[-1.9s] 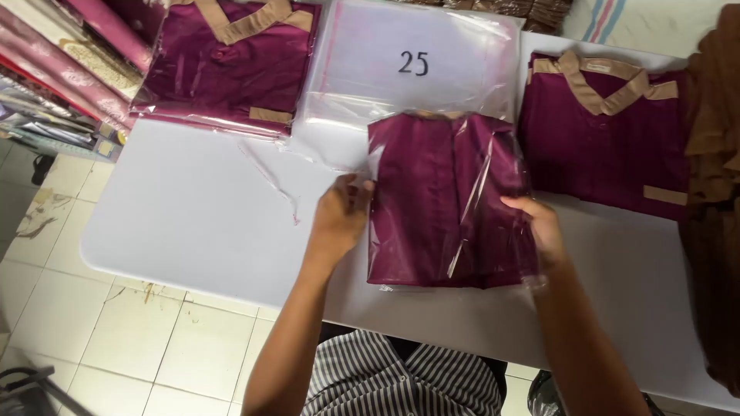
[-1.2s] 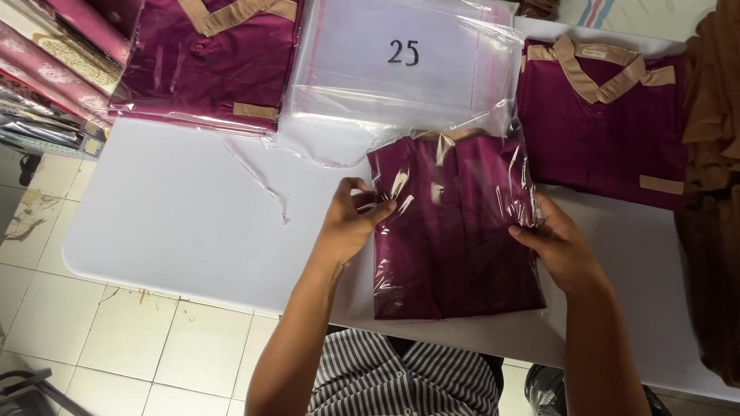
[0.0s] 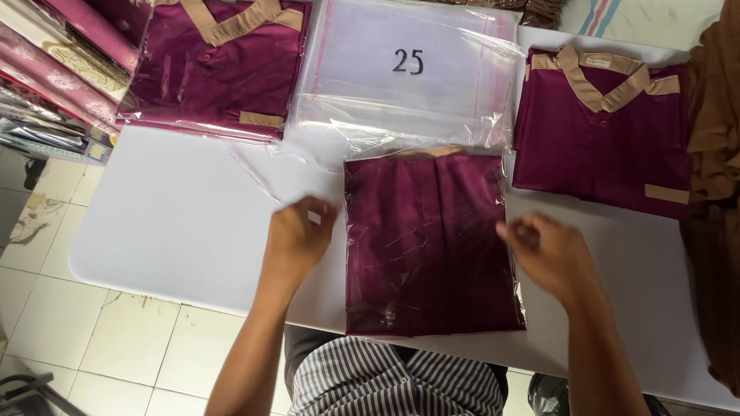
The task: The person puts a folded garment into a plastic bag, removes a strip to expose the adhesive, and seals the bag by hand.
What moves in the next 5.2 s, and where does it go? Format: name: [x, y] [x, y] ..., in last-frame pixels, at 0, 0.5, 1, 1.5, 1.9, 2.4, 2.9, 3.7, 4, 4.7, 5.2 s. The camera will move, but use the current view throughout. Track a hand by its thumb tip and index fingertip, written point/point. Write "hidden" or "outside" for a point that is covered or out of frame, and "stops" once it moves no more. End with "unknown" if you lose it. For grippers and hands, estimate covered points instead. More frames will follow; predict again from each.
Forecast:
folded maroon shirt in clear plastic bag: [430, 243] [430, 234] [424, 272] [422, 296] [425, 255] [429, 258] [429, 256] [430, 255] [430, 257] [426, 240] [431, 255]
left hand: [336, 211]/[330, 213] [353, 245]/[353, 243] [343, 286]/[339, 285] [343, 309]/[342, 305] [341, 285]/[339, 277] [374, 179]/[356, 178] [369, 159]/[366, 155] [348, 168]/[324, 158] [344, 274]/[345, 273] [336, 263]/[341, 250] [357, 182]/[348, 176]
right hand: [500, 232]/[515, 231] [509, 262]/[510, 261] [524, 304]/[513, 307] [503, 340]/[505, 331] [510, 315]/[511, 301] [485, 204]/[499, 199] [502, 172]/[491, 167] [509, 190]/[526, 185] [515, 300]/[515, 289] [517, 288]/[512, 272] [493, 198]/[503, 190]

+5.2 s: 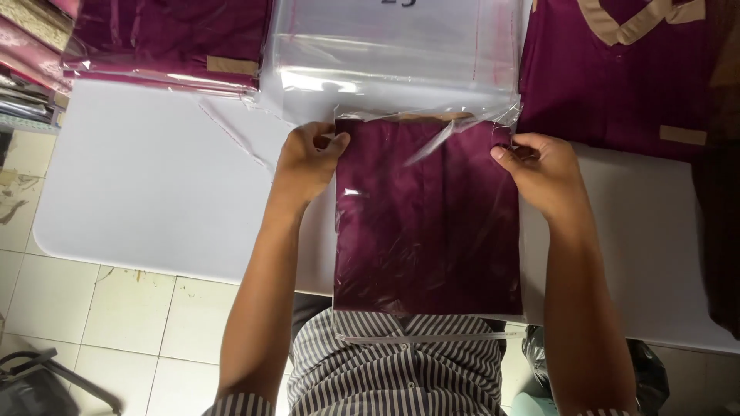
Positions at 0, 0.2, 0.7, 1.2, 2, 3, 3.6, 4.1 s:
folded maroon shirt in clear plastic bag: [428, 215] [430, 216] [426, 208] [424, 208] [428, 204] [425, 232] [424, 233] [441, 225]
thin adhesive cover strip: [425, 339] [429, 337] [427, 330] [427, 330] [425, 317] [422, 364] [416, 363] [450, 358]
left hand: [346, 138]/[336, 132] [342, 143]/[340, 122] [341, 103]/[340, 104] [317, 199]/[326, 199] [330, 235]/[335, 226] [341, 150]/[317, 128] [416, 198]/[394, 145] [354, 205]/[344, 187]
right hand: [495, 150]/[505, 141] [504, 154]/[515, 133] [506, 114]/[509, 116] [523, 210]/[523, 216] [518, 263]/[519, 241] [516, 159]/[530, 146] [442, 201]/[447, 157] [507, 207]/[508, 179]

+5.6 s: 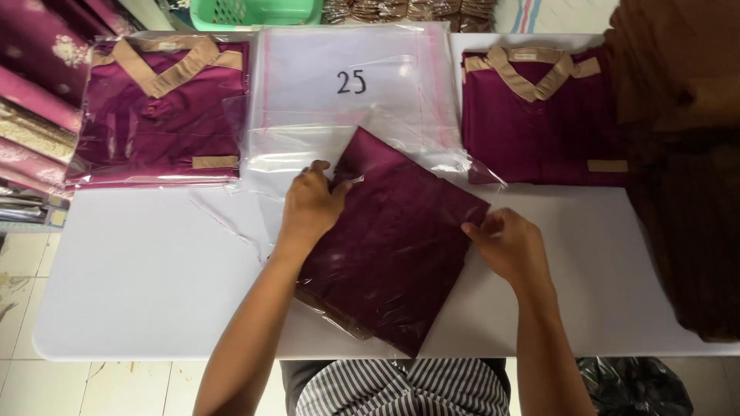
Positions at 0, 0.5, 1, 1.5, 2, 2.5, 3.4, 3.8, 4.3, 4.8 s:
folded maroon shirt in clear plastic bag: [385, 239] [398, 259] stops
thin adhesive cover strip: [437, 143] [390, 130] [381, 151] [385, 144] stops
left hand: [347, 184]/[326, 170] [322, 240]/[311, 222] [322, 206]/[312, 201] [319, 196]/[310, 177] [320, 200]/[308, 174] [447, 150]/[448, 146] [454, 137]/[444, 145] [453, 139]/[448, 141] [463, 136]/[457, 141] [458, 142]/[451, 141]
right hand: [466, 228]/[484, 226] [464, 191]/[464, 170] [446, 164]/[445, 157] [453, 145]/[455, 143] [451, 142]/[453, 144] [460, 136]/[453, 145] [458, 149]/[454, 144] [458, 142]/[454, 139] [461, 145]/[456, 143] [465, 149]/[461, 142]

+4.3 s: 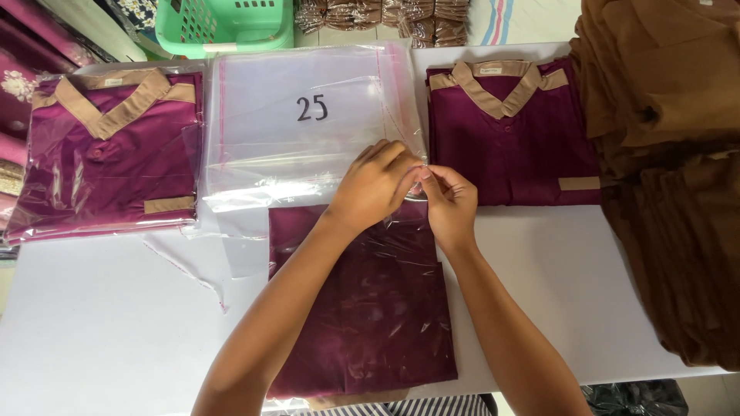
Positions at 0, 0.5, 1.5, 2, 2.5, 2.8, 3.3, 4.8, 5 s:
thin adhesive cover strip: [338, 176] [338, 176] [388, 161] [392, 165] [384, 169] [362, 162] [352, 178] [271, 163] [240, 167]
left hand: [418, 166]/[414, 170] [416, 170]/[408, 169] [391, 156]/[393, 156] [411, 181]/[404, 156] [388, 164]/[388, 166] [358, 150]/[367, 152] [344, 180]/[346, 182] [240, 150]/[242, 153] [226, 160]/[227, 162]
right hand: [420, 171]/[416, 169] [425, 175]/[420, 168] [425, 171]/[422, 170] [425, 171]/[423, 171] [423, 172]/[422, 168] [426, 172]/[425, 169] [427, 170]/[426, 168] [432, 169]/[432, 168] [433, 169]/[433, 168]

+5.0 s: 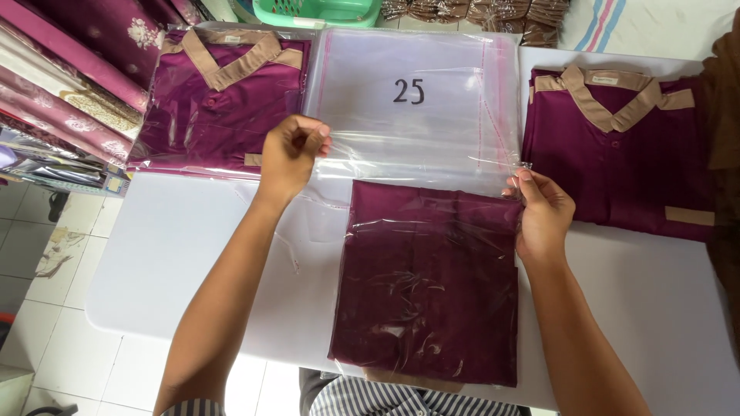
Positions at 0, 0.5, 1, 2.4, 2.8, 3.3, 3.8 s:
thin adhesive cover strip: [338, 136] [262, 183] hidden hidden hidden hidden hidden
left hand: [326, 127]/[326, 129] [285, 202]/[269, 209] [353, 173]/[344, 172] [345, 157]/[355, 173] [356, 165]/[356, 173] [353, 180]/[354, 173] [352, 198]/[353, 181]
right hand: [524, 172]/[522, 171] [524, 170]/[522, 169] [511, 193]/[526, 177] [519, 197]/[517, 182] [519, 172]/[509, 187] [512, 191]/[508, 181] [522, 210]/[512, 187]

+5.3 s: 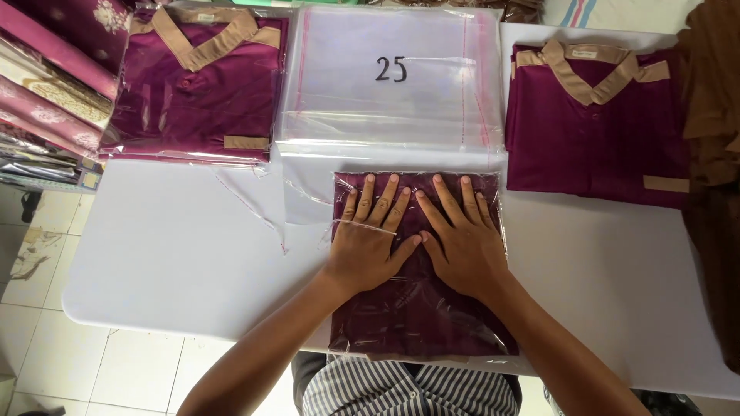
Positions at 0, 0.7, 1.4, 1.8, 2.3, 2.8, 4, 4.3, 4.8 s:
folded maroon shirt in clear plastic bag: [420, 265] [422, 264] [420, 282] [414, 283] [413, 284] [413, 284] [415, 282] [422, 274] [408, 267]
left hand: [418, 242]/[408, 190] [356, 236]/[342, 217] [320, 290]/[321, 306] [352, 278]/[356, 250] [370, 244]/[339, 211] [355, 210]/[340, 197] [336, 202]/[345, 199] [365, 215]/[352, 197] [303, 175]/[339, 198]
right hand: [426, 236]/[420, 193] [479, 246]/[493, 225] [528, 295]/[513, 297] [469, 299]/[454, 270] [423, 302]/[427, 252] [472, 262]/[491, 222] [499, 237]/[492, 217] [497, 228]/[497, 210] [490, 211]/[485, 190]

